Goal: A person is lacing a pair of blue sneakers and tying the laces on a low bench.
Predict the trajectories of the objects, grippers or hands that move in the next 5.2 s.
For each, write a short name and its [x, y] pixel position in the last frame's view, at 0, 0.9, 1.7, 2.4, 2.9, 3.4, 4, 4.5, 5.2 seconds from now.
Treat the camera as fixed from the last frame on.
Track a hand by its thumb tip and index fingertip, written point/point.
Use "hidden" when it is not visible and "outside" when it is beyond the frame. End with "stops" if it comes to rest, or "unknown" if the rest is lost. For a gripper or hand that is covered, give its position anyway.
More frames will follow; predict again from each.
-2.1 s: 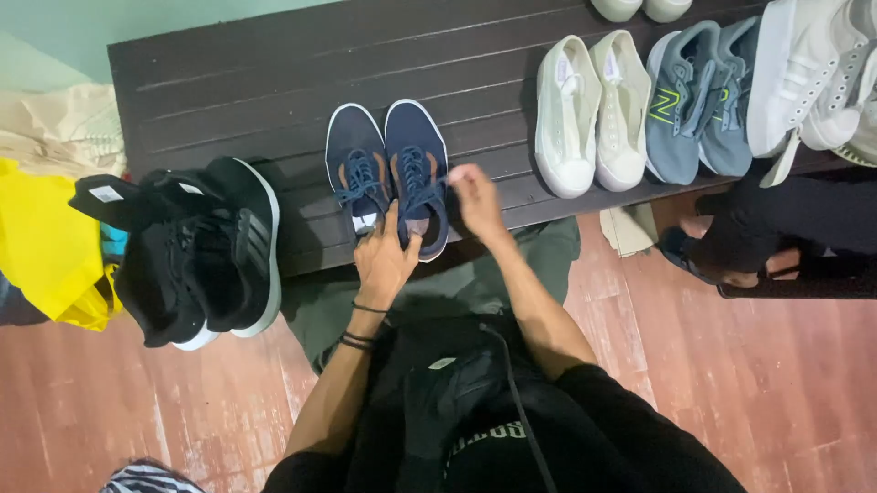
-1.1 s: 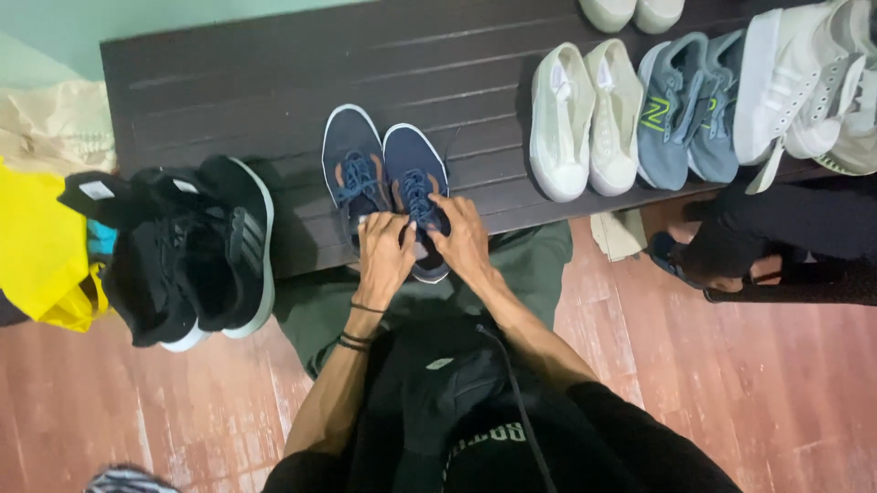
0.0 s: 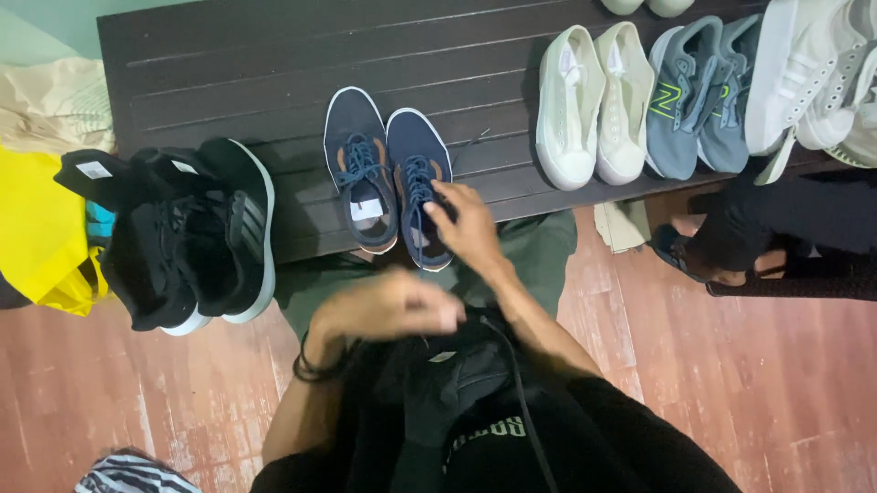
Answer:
navy blue sneaker: [421, 186] [422, 187] [423, 186] [418, 189] [421, 194] [421, 196] [421, 196] [426, 197] [434, 198]
left hand: [451, 322]/[461, 324] [417, 215]/[412, 201] [462, 315]/[455, 284] [407, 284]/[416, 296] [431, 216]/[414, 198] [414, 219]/[410, 208] [406, 219]/[407, 199] [406, 220]/[408, 202] [430, 209]/[449, 199]
right hand: [429, 208]/[430, 187] [678, 134]/[645, 150] [438, 210]/[424, 197] [435, 238]/[428, 234] [439, 201]/[432, 194] [426, 193]/[422, 191] [434, 170]/[425, 162] [516, 135]/[497, 136] [480, 266]/[460, 261]

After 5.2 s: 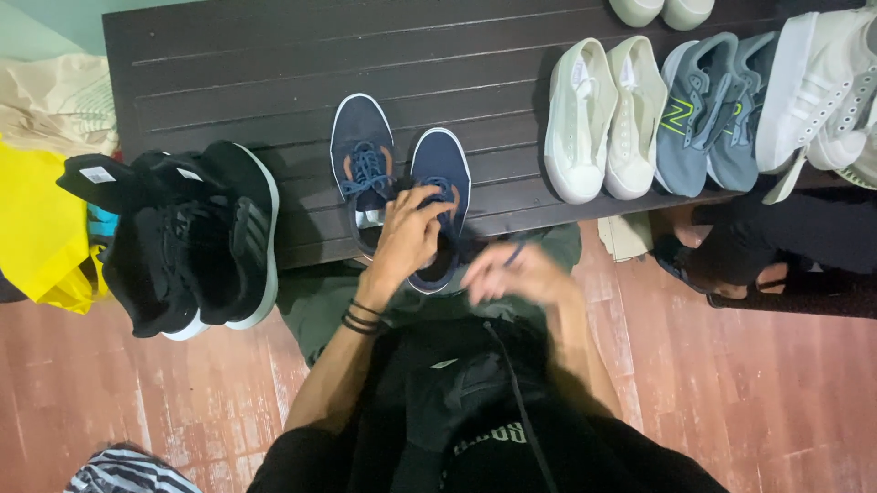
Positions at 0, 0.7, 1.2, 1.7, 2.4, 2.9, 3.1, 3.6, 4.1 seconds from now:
navy blue shoelace: [443, 205] [435, 199] [440, 205] [431, 224] [429, 207] [437, 217] [442, 220] [448, 213] [440, 217]
left hand: [435, 219]/[454, 209] [449, 230]/[435, 214] [433, 216]/[433, 182] [488, 390]/[491, 382] [426, 213]/[423, 208] [427, 227]/[419, 264] [416, 297]/[447, 271] [438, 208]/[446, 200] [439, 187]/[434, 186]
right hand: [485, 282]/[465, 275] [444, 186]/[437, 204] [487, 208]/[472, 198] [435, 215]/[422, 202] [430, 208]/[424, 194] [434, 193]/[433, 186] [434, 199]/[434, 188] [542, 285]/[522, 276] [440, 239]/[450, 223]

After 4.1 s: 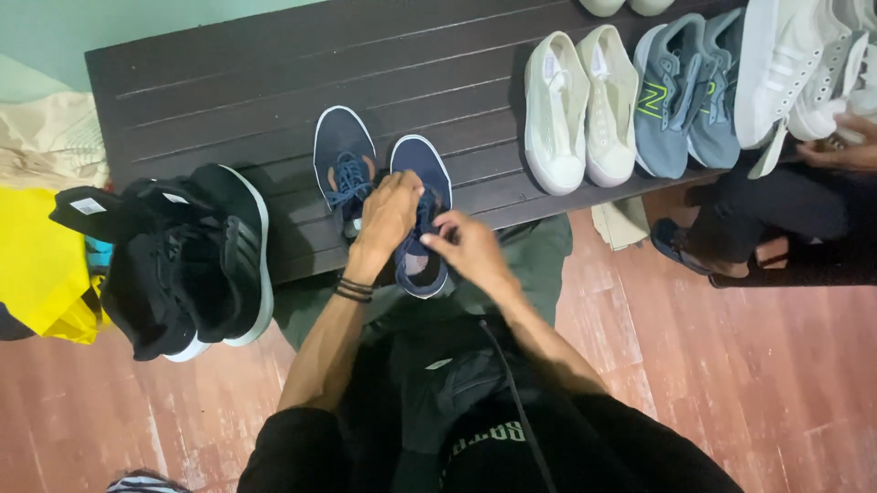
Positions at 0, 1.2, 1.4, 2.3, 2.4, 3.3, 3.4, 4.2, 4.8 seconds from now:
left hand: [421, 190]/[416, 190] [416, 206]/[416, 201] [442, 239]/[432, 231] [347, 200]/[358, 187] [364, 211]/[376, 210] [416, 209]/[410, 201] [417, 206]/[410, 205] [414, 252]/[432, 248] [430, 252]/[399, 281]
right hand: [425, 241]/[434, 225] [427, 212]/[424, 205] [430, 190]/[427, 189] [459, 207]/[454, 219] [476, 260]/[485, 276] [417, 193]/[416, 193] [420, 194]/[418, 193] [420, 194]/[418, 188] [420, 214]/[423, 205]

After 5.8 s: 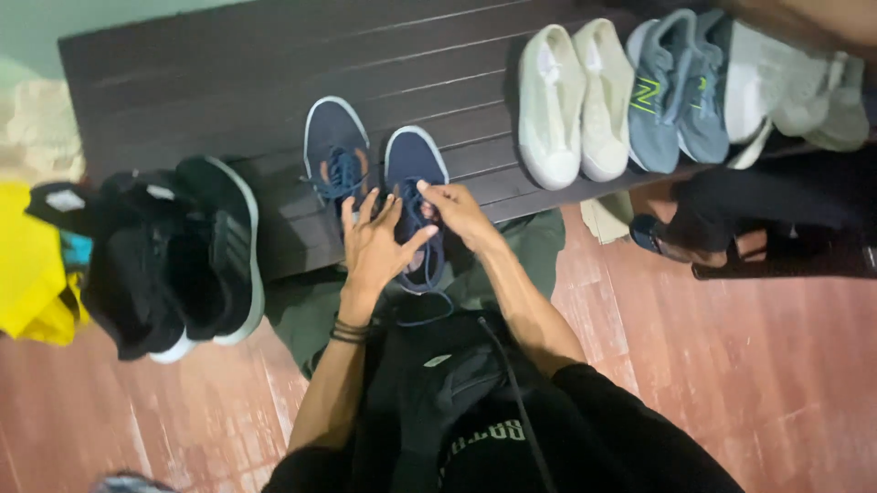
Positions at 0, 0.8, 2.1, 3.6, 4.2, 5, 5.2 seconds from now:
navy blue shoelace: [414, 210] [413, 204] [425, 194] [433, 210] [436, 203] [427, 224] [426, 219]
left hand: [433, 229]/[400, 201] [404, 222]/[388, 190] [399, 205]/[396, 200] [424, 300]/[448, 294] [407, 214]/[414, 202] [422, 266]/[439, 258] [420, 228]/[413, 193]
right hand: [423, 189]/[418, 204] [602, 173]/[581, 191] [537, 148]/[535, 161] [418, 231]/[432, 175] [676, 333]/[657, 328] [425, 193]/[419, 182] [421, 198]/[411, 187]

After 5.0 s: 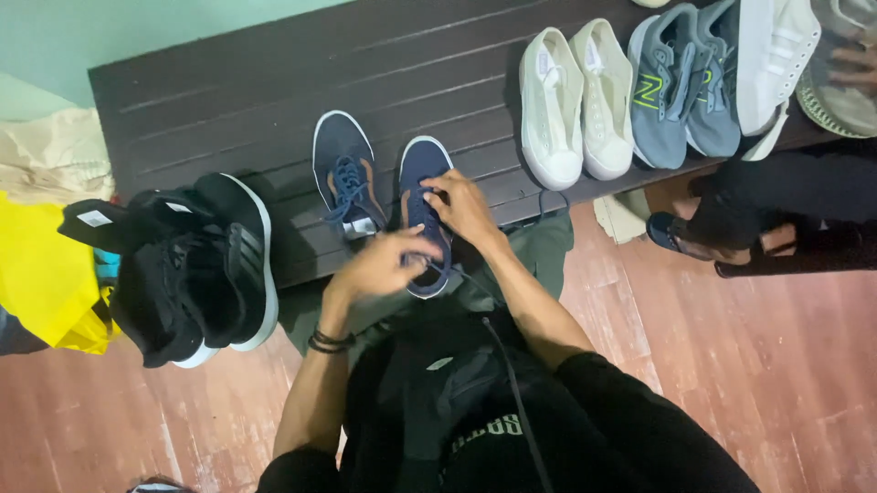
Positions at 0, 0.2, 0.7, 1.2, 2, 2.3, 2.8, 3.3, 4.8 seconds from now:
navy blue shoelace: [428, 226] [429, 222] [436, 215] [437, 208] [443, 214] [425, 211] [415, 208] [421, 213] [483, 158]
left hand: [423, 268]/[440, 259] [422, 231]/[415, 197] [426, 226]/[413, 205] [426, 222]/[414, 201] [433, 216]/[421, 188] [399, 221]/[392, 194] [401, 220]/[392, 194] [398, 219]/[392, 195] [417, 218]/[396, 199]
right hand: [427, 197]/[421, 185] [424, 201]/[413, 191] [434, 189]/[439, 204] [580, 171]/[563, 201] [553, 263]/[536, 247] [468, 200]/[468, 198] [421, 200]/[422, 199] [412, 190]/[407, 196] outside

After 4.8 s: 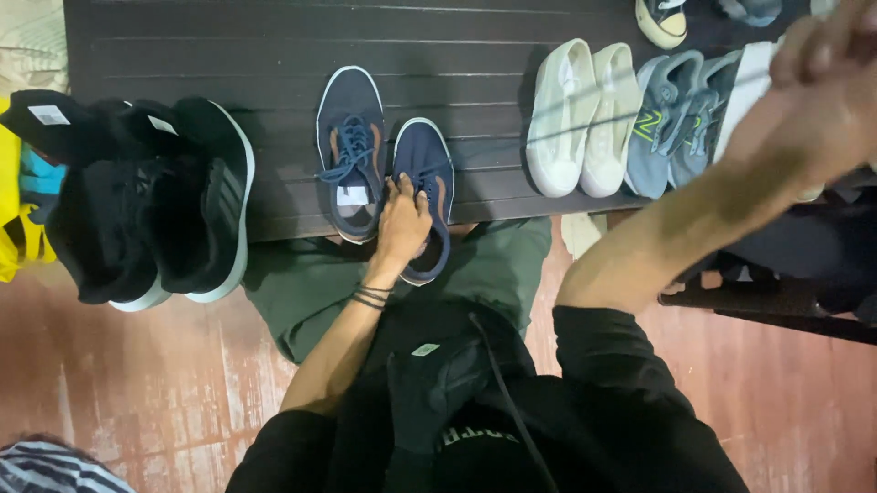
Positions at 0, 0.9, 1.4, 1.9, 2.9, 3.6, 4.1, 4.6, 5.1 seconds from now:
navy blue sneaker: [423, 199] [430, 196] [430, 196] [430, 196] [428, 195] [428, 193] [455, 160] stops
navy blue sneaker: [352, 153] [352, 153] [352, 153] [352, 153] [352, 153] [352, 153] [366, 167] [393, 197] [395, 195]
navy blue shoelace: [528, 141] [533, 215] [456, 223] [442, 240] [434, 242] hidden hidden hidden hidden
navy blue shoelace: [352, 151] [352, 151] [352, 151] [352, 151] [352, 151] [352, 151] [352, 151] [404, 196] [399, 194]
left hand: [423, 193]/[403, 170] [517, 209]/[497, 218] [443, 259]/[422, 169] [430, 240]/[424, 254] [432, 190]/[431, 186] [412, 227]/[426, 206] [352, 198]/[357, 170] [384, 229]/[381, 204] [402, 212]/[397, 210]
right hand: [875, 27]/[838, 39] [485, 223]/[525, 153] [428, 217]/[436, 234] [468, 241]/[466, 236] [431, 239]/[432, 244] [442, 230]/[448, 217] [472, 194]/[481, 160] [487, 186]/[482, 176] [408, 233]/[410, 207]

